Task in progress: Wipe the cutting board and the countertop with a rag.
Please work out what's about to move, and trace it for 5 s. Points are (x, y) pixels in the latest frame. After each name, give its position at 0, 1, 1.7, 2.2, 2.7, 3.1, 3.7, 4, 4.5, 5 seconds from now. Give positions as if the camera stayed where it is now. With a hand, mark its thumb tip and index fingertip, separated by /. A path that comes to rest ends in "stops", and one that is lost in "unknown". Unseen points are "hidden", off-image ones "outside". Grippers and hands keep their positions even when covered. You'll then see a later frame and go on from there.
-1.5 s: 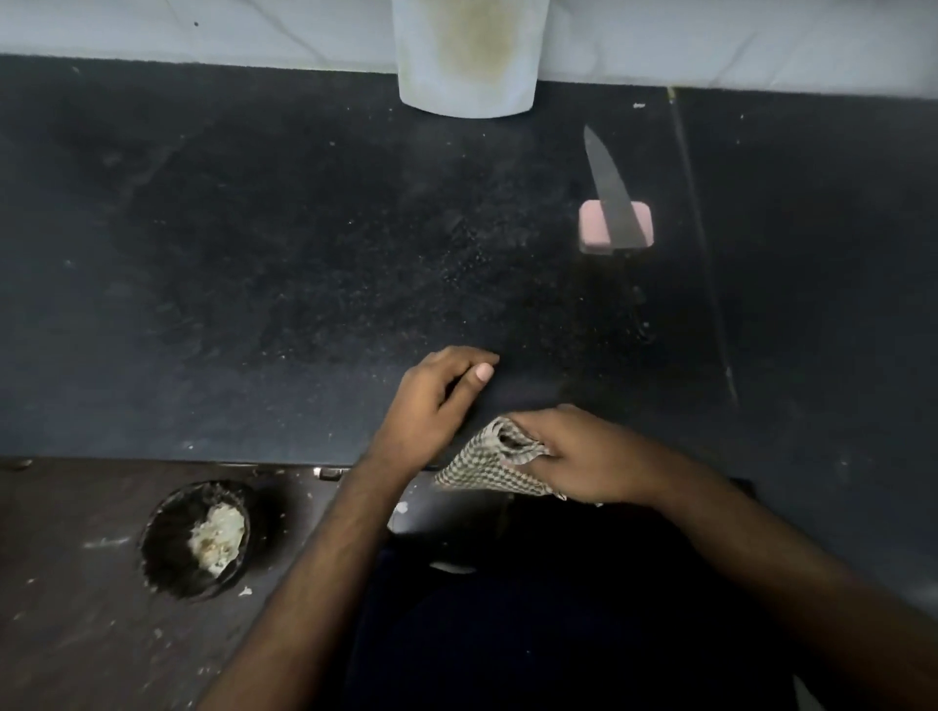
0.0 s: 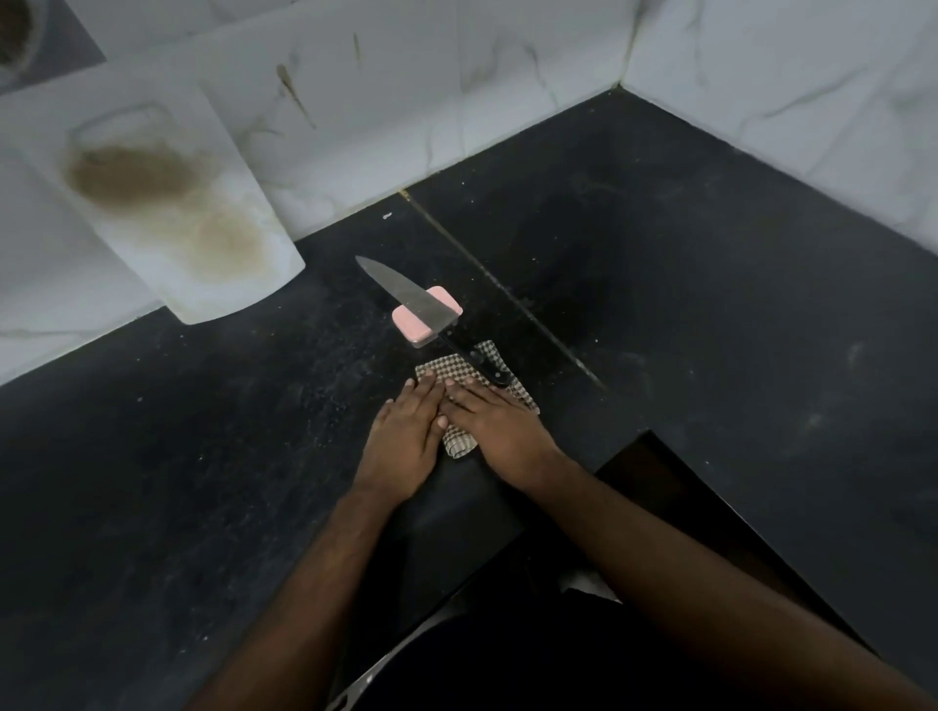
checkered rag: (475, 393) (497, 584) (592, 451) (596, 345) (572, 320) (541, 318) (438, 373) (374, 440) (333, 602) (359, 402)
chef's knife with black handle: (429, 309) (429, 309) (429, 309) (429, 309) (432, 312) (411, 329) (320, 416) (263, 480) (223, 550) (262, 512)
left hand: (444, 417)/(440, 381) (482, 513)/(501, 515) (546, 458)/(553, 440) (488, 373)/(494, 380) (478, 334)/(481, 351) (420, 380)/(429, 374) (326, 475)/(349, 486) (271, 544)/(293, 564) (230, 627)/(255, 619) (260, 589)/(284, 585)
right hand: (463, 420)/(440, 396) (529, 551)/(495, 547) (622, 426)/(581, 419) (590, 388)/(547, 351) (549, 373)/(511, 340) (513, 362)/(487, 327) (435, 408)/(399, 380) (391, 468)/(357, 438) (359, 541)/(353, 557) (386, 410)/(372, 391)

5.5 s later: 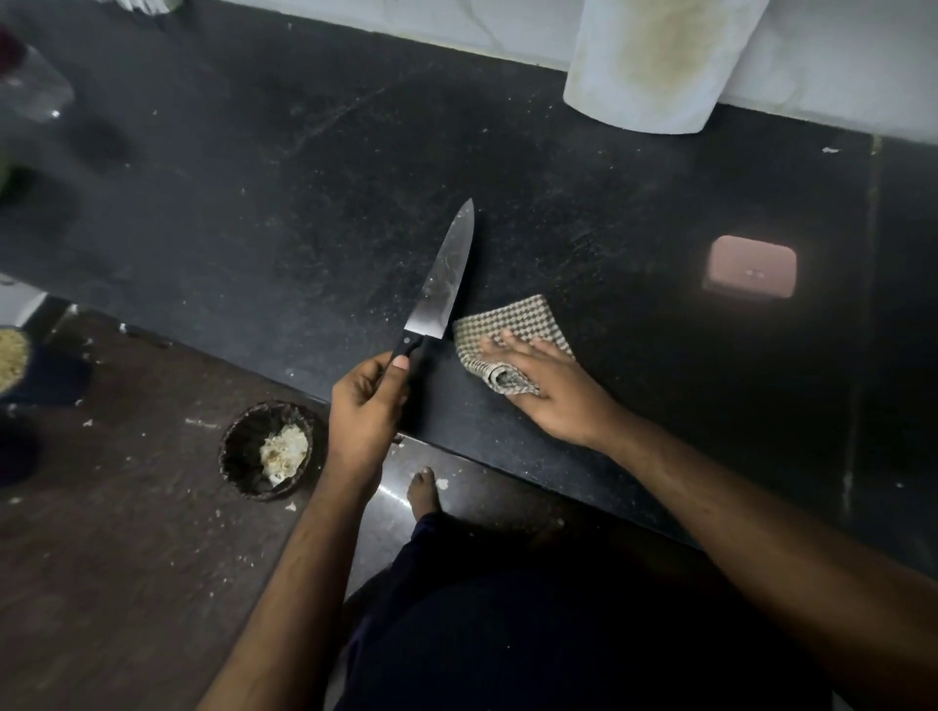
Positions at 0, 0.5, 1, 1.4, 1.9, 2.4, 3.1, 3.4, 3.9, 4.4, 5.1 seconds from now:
checkered rag: (510, 340) (472, 471) (577, 352) (696, 349) (792, 360) (734, 379) (723, 389) stops
chef's knife with black handle: (434, 308) (386, 344) (472, 281) (606, 247) (721, 249) (700, 231) (776, 257) (765, 260) (726, 246) (743, 250) (758, 257)
left hand: (402, 358)/(417, 368) (367, 405)/(386, 413) (442, 336)/(461, 341) (559, 285)/(562, 312) (652, 269)/(650, 295) (633, 252)/(637, 277) (717, 359)/(731, 319) (716, 271)/(744, 280) (689, 211)/(690, 214) (674, 235)/(667, 225) (637, 220)/(649, 217)
right hand: (510, 392)/(479, 347) (477, 445)/(459, 450) (597, 357)/(587, 325) (715, 362)/(711, 324) (811, 401)/(819, 328) (708, 418)/(695, 357) (731, 285)/(752, 267) (759, 288)/(773, 269) (758, 299)/(785, 253) (797, 283)/(803, 252) (798, 284)/(810, 246)

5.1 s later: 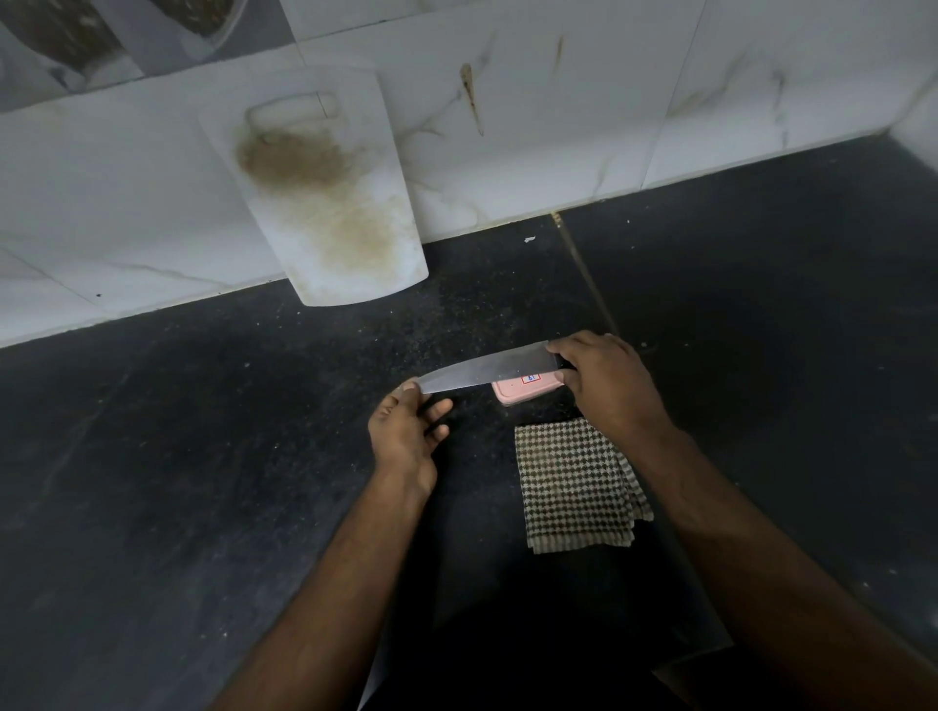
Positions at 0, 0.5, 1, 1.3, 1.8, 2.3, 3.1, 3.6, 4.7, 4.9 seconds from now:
stained white cutting board: (321, 189) (321, 189) (321, 189) (321, 189) (321, 189) (321, 189) (246, 254) (239, 439) (372, 589) (356, 590)
left hand: (414, 385)/(421, 379) (412, 394)/(418, 386) (374, 404)/(378, 400) (343, 397)/(355, 403) (302, 304)/(321, 307) (297, 224)/(259, 235) (218, 293)/(172, 276) (162, 461)/(138, 458) (297, 616)/(299, 634) (295, 624)/(309, 631)
right hand: (563, 371)/(552, 336) (552, 376)/(545, 339) (503, 389)/(496, 355) (447, 394)/(438, 361) (386, 311)/(384, 282) (382, 228)/(430, 188) (287, 289)/(340, 234) (295, 455)/(335, 382) (430, 535)/(430, 477) (393, 538)/(416, 480)

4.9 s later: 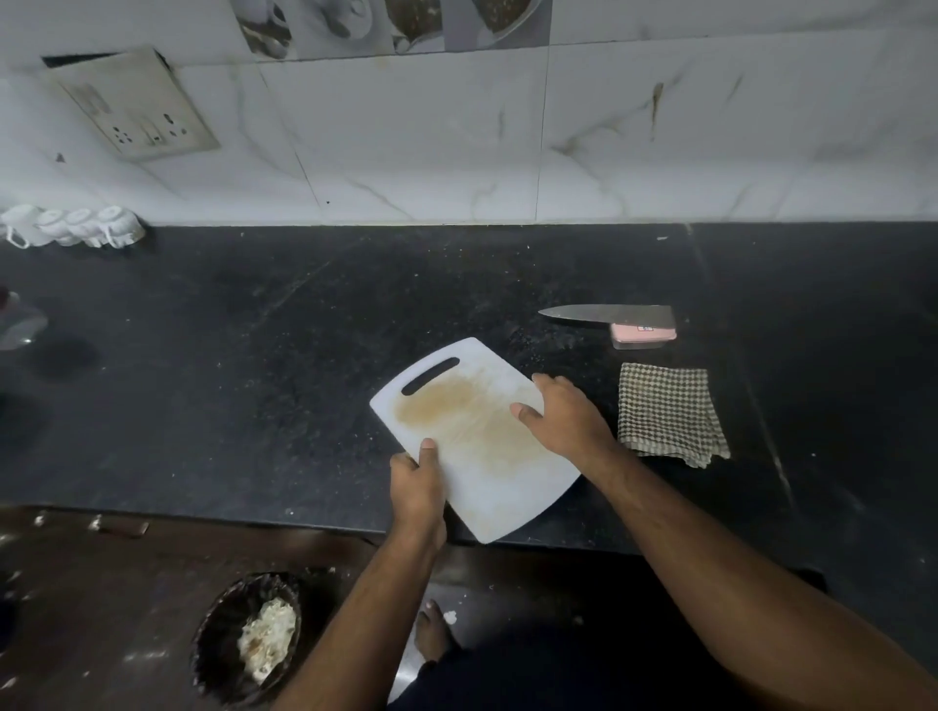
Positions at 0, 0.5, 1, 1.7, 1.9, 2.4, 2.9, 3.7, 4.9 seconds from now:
chef's knife with black handle: (643, 315) (643, 315) (643, 315) (650, 315) (649, 313) (614, 309) (509, 381) (493, 399) (521, 378)
stained white cutting board: (475, 435) (492, 425) (510, 422) stops
left hand: (429, 440)/(432, 454) (475, 469)/(496, 483) (517, 417)/(542, 441) (598, 310)/(587, 318) (608, 291)/(597, 308) (574, 288)/(563, 292) (469, 395)/(472, 393) (541, 388)/(497, 351) (643, 378)/(628, 344)
right hand: (517, 401)/(538, 373) (494, 443)/(499, 395) (526, 415)/(527, 380) (692, 333)/(690, 289) (698, 337)/(693, 303) (639, 339)/(641, 320) (548, 403)/(543, 388) (555, 405)/(538, 385) (657, 373)/(654, 358)

